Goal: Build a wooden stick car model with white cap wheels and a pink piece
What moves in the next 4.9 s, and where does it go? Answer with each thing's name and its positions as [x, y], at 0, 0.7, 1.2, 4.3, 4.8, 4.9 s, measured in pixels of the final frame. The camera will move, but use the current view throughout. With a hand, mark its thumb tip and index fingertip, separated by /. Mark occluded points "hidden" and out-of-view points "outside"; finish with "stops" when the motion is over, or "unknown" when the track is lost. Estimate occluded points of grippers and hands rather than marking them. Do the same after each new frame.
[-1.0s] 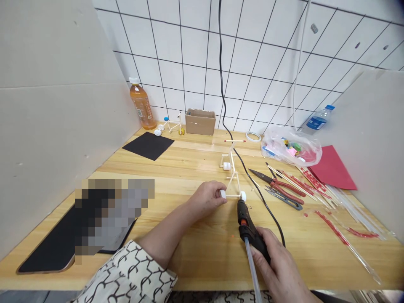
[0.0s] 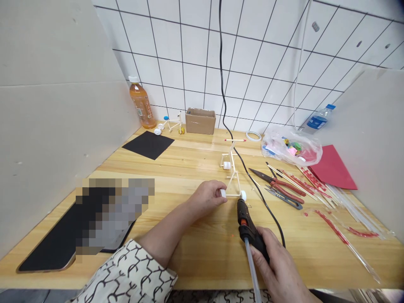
black hot glue gun: [246, 226] [246, 228] [251, 227] hidden [238, 141] [238, 141]

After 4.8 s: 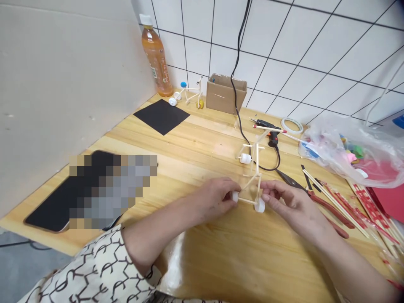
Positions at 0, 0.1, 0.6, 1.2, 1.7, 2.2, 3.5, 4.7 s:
right hand: [262, 195]/[257, 189] [257, 194]/[253, 193] [256, 194]/[255, 198] [256, 194]/[261, 203] [257, 193]/[257, 197] stops

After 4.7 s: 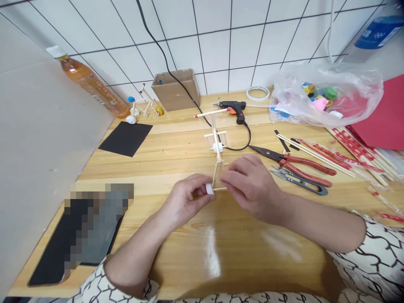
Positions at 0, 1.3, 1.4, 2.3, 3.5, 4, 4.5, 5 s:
wooden stick car model with white cap wheels: [218, 158] [219, 149] [219, 149] [218, 149] [222, 159] stops
left hand: [212, 195]/[216, 185] [210, 196]/[211, 194] [209, 196]/[212, 194] [211, 195]/[212, 194] [212, 195]/[218, 185] stops
right hand: [229, 181]/[222, 183] [216, 177]/[219, 183] [215, 178]/[218, 183] [217, 178]/[220, 183] [238, 169]/[237, 171] [229, 177]/[234, 185] [231, 178]/[234, 184] [233, 179]/[234, 185]

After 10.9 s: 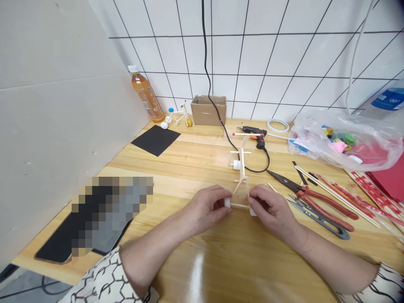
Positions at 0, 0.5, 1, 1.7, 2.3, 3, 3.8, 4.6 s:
left hand: [229, 209]/[235, 202] [229, 209]/[235, 202] [229, 209]/[235, 202] [228, 209]/[235, 202] [228, 209]/[235, 202] [228, 209]/[235, 199] [231, 213]/[233, 193] [221, 184]/[219, 193]
right hand: [250, 199]/[251, 205] [250, 199]/[251, 205] [250, 199]/[251, 205] [250, 199]/[251, 205] [250, 199]/[251, 205] [252, 197]/[251, 206] [253, 195]/[252, 206] [259, 188]/[254, 196]

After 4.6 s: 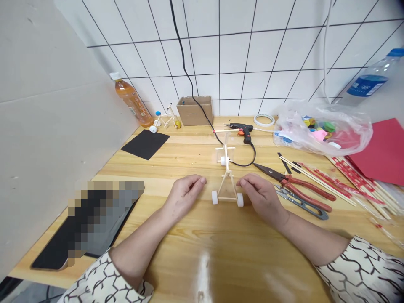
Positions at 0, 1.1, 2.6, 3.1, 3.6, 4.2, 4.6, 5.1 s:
left hand: [206, 180]/[207, 188] [205, 180]/[202, 193] [205, 181]/[205, 189] [206, 181]/[207, 191] [205, 180]/[206, 192] [200, 181]/[205, 183] [266, 223]/[257, 203] [249, 216]/[254, 215]
right hand: [242, 180]/[238, 189] [248, 174]/[242, 181] [298, 137]/[294, 138] unknown

